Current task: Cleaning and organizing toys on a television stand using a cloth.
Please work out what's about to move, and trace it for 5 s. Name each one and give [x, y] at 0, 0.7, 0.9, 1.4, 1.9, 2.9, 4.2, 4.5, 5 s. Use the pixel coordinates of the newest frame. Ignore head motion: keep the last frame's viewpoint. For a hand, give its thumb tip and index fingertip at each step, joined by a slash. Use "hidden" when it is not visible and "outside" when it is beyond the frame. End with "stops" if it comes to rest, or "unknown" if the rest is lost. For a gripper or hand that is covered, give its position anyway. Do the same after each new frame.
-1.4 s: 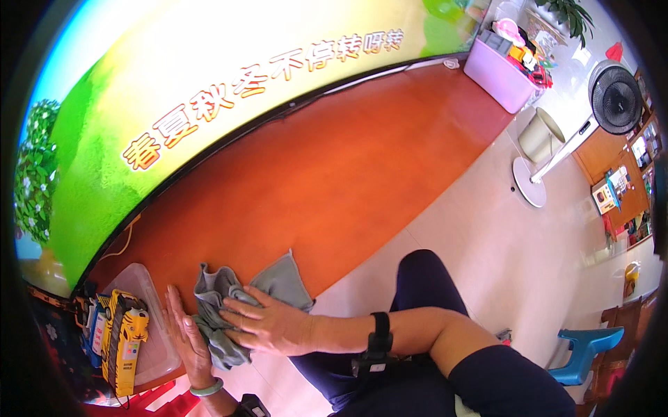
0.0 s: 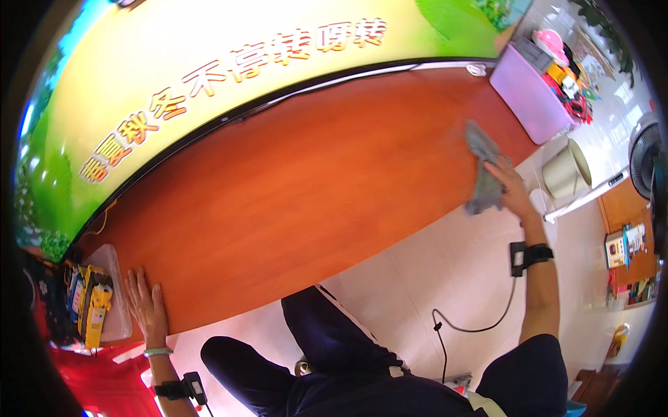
gray cleaning cloth: [483, 170] [242, 225] [245, 223] [241, 224] [247, 222] [429, 208] [261, 281] [194, 283] [153, 195]
clear plastic lid with yellow toy bus and blue toy truck: [98, 298] [98, 298] [98, 298] [105, 308] [127, 331] [218, 286] [283, 223] [264, 225] [264, 225]
left hand: [153, 285]/[136, 267] [155, 291]/[145, 282] [129, 336]/[145, 339] [121, 331]/[146, 348] [133, 361]/[132, 352] [210, 346]/[198, 324] [200, 314]/[209, 318] [106, 321]/[109, 325] [103, 312]/[98, 304]
right hand: [496, 188]/[482, 164] [242, 261]/[214, 234] [250, 257]/[217, 232] [249, 253]/[219, 229] [254, 248]/[221, 228] [477, 200]/[430, 162] [293, 283]/[256, 256] [208, 305]/[176, 285] [140, 208]/[141, 182]

